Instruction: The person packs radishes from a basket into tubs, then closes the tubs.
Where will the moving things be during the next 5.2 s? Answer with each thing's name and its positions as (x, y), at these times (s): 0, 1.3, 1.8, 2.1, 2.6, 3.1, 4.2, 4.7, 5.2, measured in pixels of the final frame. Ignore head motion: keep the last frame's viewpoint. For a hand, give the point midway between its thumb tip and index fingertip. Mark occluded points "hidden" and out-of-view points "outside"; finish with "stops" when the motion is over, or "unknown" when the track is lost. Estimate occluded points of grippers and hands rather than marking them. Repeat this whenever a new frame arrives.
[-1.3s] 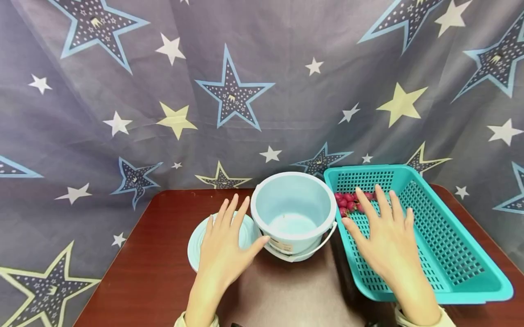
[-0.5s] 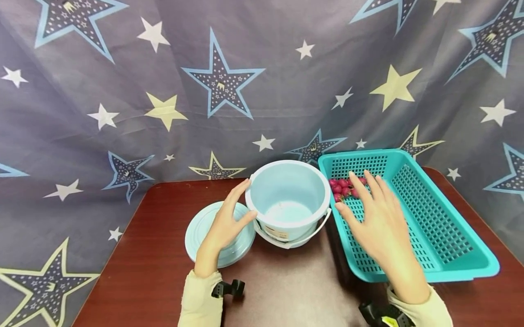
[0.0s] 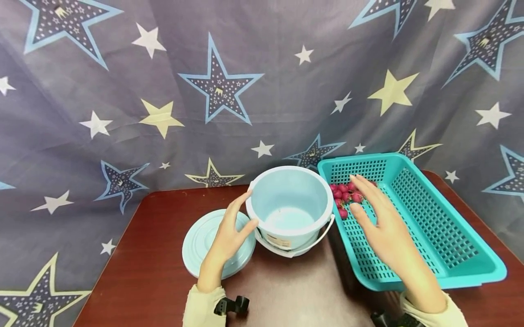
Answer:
red radish: (344, 213) (344, 213) (341, 214) (341, 213) (344, 208) (353, 198) (320, 197) (294, 202) (280, 217)
right hand: (343, 190) (337, 200) (333, 212) (334, 213) (338, 206) (349, 194) (321, 192) (296, 198) (284, 213)

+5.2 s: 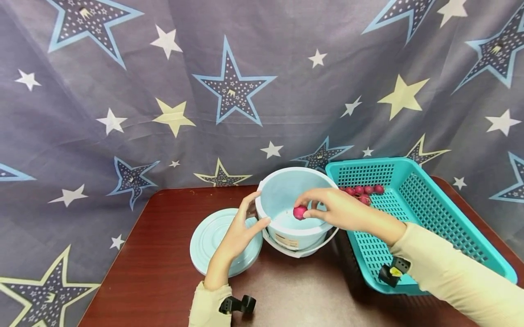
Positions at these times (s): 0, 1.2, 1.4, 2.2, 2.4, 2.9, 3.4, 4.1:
red radish: hidden hidden hidden (347, 208) (347, 208) (348, 206) (348, 206) (349, 196)
right hand: (293, 212) (316, 185) (326, 184) (335, 201) (337, 205) (338, 208) (339, 209) (341, 198)

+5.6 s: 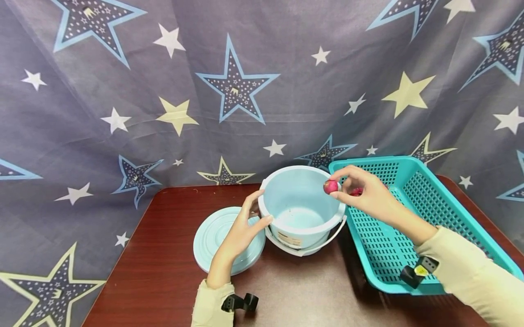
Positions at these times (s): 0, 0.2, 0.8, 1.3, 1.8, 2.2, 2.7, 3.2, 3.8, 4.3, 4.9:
red radish: (331, 186) (319, 189) (306, 207) (304, 219) hidden hidden hidden hidden hidden hidden hidden
right hand: (325, 187) (314, 190) (299, 208) (300, 205) (318, 186) (340, 184) (359, 191) (359, 198) (358, 199) (364, 192) (362, 191)

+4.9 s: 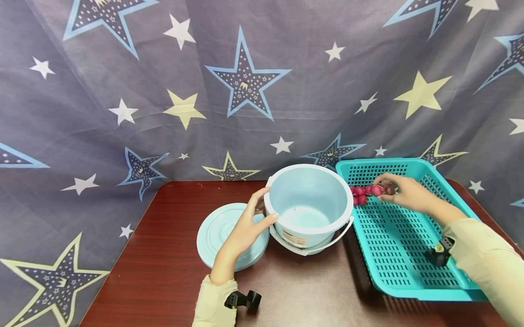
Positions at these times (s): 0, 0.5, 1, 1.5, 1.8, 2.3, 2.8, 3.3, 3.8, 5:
red radish: (377, 190) (372, 189) (356, 181) (327, 193) (318, 203) (316, 212) hidden hidden hidden hidden
right hand: (370, 192) (364, 190) (348, 182) (319, 196) (311, 207) (310, 207) (326, 184) (346, 177) (353, 185) (354, 200)

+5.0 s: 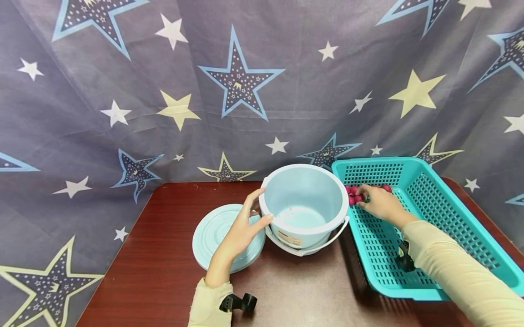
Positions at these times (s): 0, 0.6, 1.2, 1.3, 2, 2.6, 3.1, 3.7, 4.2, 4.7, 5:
red radish: (359, 198) (365, 193) (370, 190) (371, 191) (364, 182) (345, 179) (322, 185) (305, 205) (304, 210) hidden hidden
right hand: (351, 199) (356, 194) (361, 191) (362, 190) (356, 180) (338, 178) (315, 185) (296, 205) (295, 211) (304, 195) (322, 178)

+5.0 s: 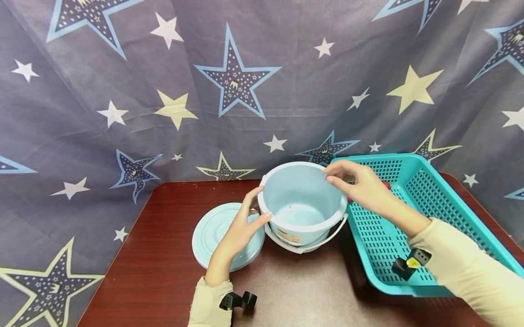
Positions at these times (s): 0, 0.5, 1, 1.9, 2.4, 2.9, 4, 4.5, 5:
red radish: (350, 198) (350, 198) (350, 198) (349, 197) (349, 195) (350, 194) (354, 191) (352, 186) (321, 193)
right hand: (319, 176) (340, 171) (343, 181) (341, 196) (340, 197) (341, 196) (347, 192) (345, 187) (315, 195)

